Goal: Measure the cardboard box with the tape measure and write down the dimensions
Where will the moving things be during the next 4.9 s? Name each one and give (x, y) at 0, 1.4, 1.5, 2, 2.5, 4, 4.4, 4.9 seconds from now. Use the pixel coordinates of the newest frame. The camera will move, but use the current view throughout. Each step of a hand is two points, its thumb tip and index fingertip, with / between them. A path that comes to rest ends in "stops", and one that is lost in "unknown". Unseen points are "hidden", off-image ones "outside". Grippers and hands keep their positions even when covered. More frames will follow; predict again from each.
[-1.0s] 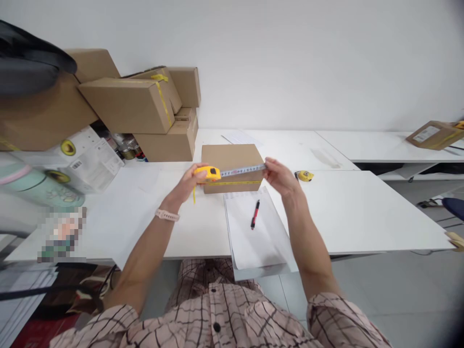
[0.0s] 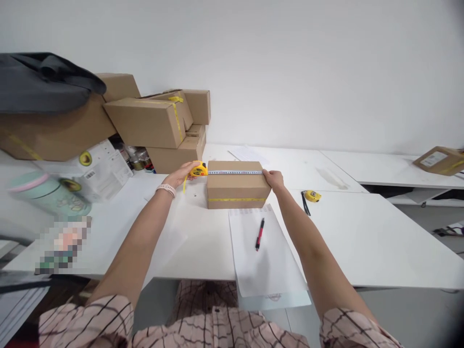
yellow tape measure with yellow strap: (199, 170) (245, 207) (246, 207) (248, 206) (206, 201) (242, 225) (227, 237) (220, 288)
small cardboard box with yellow tape: (237, 185) (237, 185) (237, 185) (237, 185) (240, 187) (232, 173) (232, 176) (232, 183)
right hand: (263, 171)/(264, 178) (241, 157)/(242, 160) (240, 158)/(240, 162) (240, 157)/(240, 162) (271, 173)/(270, 170) (249, 158)/(239, 152) (244, 160)/(243, 155) (255, 188)/(248, 184)

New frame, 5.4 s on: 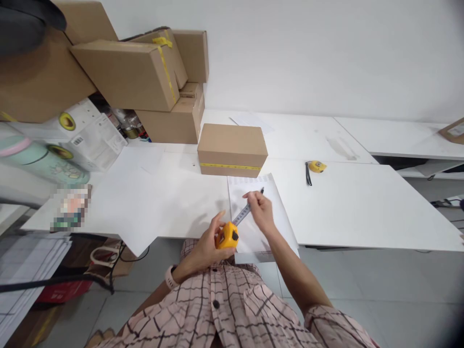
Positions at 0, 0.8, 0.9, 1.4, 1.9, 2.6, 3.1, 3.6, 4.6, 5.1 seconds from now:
yellow tape measure with yellow strap: (228, 236) (193, 189) (200, 188) stops
red and black pen: (261, 193) (270, 195) (278, 178) (256, 180) stops
left hand: (233, 249)/(225, 213) (216, 194)/(216, 180) (230, 198)/(232, 185) (243, 201)/(243, 190) stops
right hand: (250, 191)/(244, 198) (264, 189)/(258, 183) (262, 185)/(258, 178) (244, 176)/(246, 178) (244, 178)/(248, 183) stops

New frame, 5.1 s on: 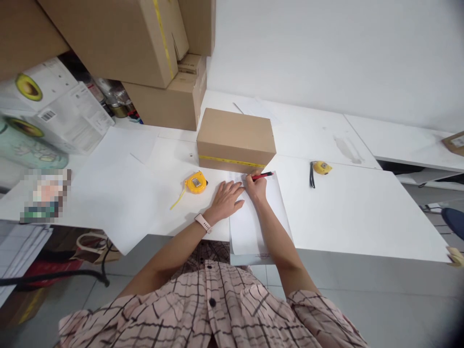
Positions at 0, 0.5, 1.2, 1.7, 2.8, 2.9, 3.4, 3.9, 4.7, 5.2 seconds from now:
yellow tape measure with yellow strap: (196, 183) (196, 183) (196, 183) (201, 181) (171, 115) (170, 115) (184, 118) (183, 119) (230, 163) (231, 164)
red and black pen: (259, 176) (259, 177) (265, 205) (266, 206) (278, 219) stops
left hand: (243, 200)/(245, 190) (243, 201)/(245, 190) (240, 201)/(243, 191) (207, 190)/(198, 173) (172, 103)/(173, 106) (171, 103)/(172, 106) (184, 108)/(186, 111) (184, 108)/(186, 112) (235, 145)/(239, 155) (238, 148)/(242, 159)
right hand: (249, 176)/(252, 180) (250, 176)/(253, 180) (274, 203)/(265, 192) (274, 202)/(268, 191) (283, 125)/(290, 129) (283, 125)/(290, 129) (265, 129)/(267, 136) (265, 129)/(267, 139) (258, 105)/(247, 112) (245, 109)/(238, 112)

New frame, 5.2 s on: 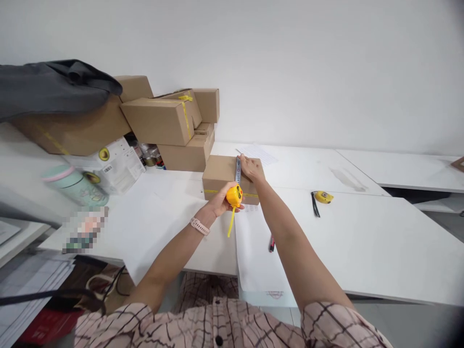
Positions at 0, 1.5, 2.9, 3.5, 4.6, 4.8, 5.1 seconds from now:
yellow tape measure with yellow strap: (234, 196) (235, 195) (241, 216) (245, 219) (221, 267) (227, 282) (234, 264)
small cardboard box with yellow tape: (229, 180) (229, 180) (236, 172) (236, 172) (234, 177) stops
left hand: (237, 182)/(241, 191) (240, 184)/(241, 191) (249, 217)/(245, 210) (253, 222)/(248, 212) (228, 280)/(225, 251) (231, 304)/(236, 269) (239, 281)/(232, 238)
right hand: (242, 155)/(238, 157) (244, 153)/(241, 154) (259, 149)/(254, 159) (249, 151)/(254, 159) (261, 178)/(252, 179) (269, 194)/(262, 205) (246, 229)/(245, 242)

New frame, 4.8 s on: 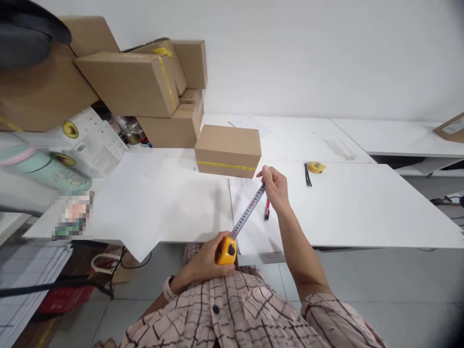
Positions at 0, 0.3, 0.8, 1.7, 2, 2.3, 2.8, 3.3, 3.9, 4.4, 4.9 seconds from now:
yellow tape measure with yellow strap: (227, 250) (233, 234) (201, 192) (197, 193) stops
red and black pen: (268, 209) (268, 209) (267, 206) (263, 183) (263, 177) stops
left hand: (232, 268)/(234, 239) (239, 248)/(229, 211) (205, 198)/(199, 180) (256, 212)/(254, 196) stops
right hand: (267, 165)/(260, 177) (243, 202)/(242, 214) (266, 197)/(266, 192) (248, 179)/(251, 181) (249, 177)/(255, 182) (250, 179)/(256, 183) stops

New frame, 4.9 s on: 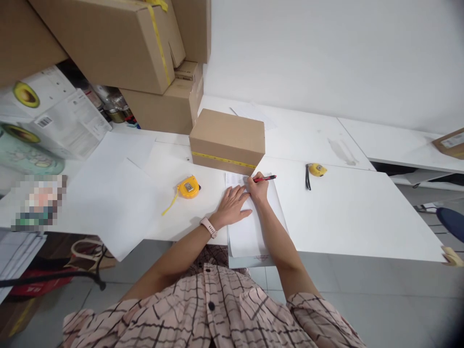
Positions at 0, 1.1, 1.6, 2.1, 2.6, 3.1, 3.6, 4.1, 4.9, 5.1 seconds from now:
yellow tape measure with yellow strap: (189, 188) (189, 188) (189, 188) (189, 188) (191, 187) (217, 198) (185, 126) (175, 113) stops
red and black pen: (263, 179) (263, 179) (263, 179) (257, 201) (253, 207) (250, 211) stops
left hand: (250, 210)/(250, 196) (250, 210)/(249, 196) (250, 210)/(249, 196) (243, 216)/(245, 202) (196, 194)/(188, 176) (216, 198)/(218, 183) (181, 117)/(179, 115) (174, 97)/(173, 107) (179, 99)/(178, 109) (180, 99)/(178, 109)
right hand: (251, 179)/(255, 182) (251, 179)/(255, 182) (251, 179)/(256, 182) (257, 195)/(252, 190) (263, 204)/(256, 192) (236, 184)/(227, 185) (282, 129)/(286, 129) (263, 131)/(268, 131) (255, 131)/(258, 139) (255, 132)/(257, 140)

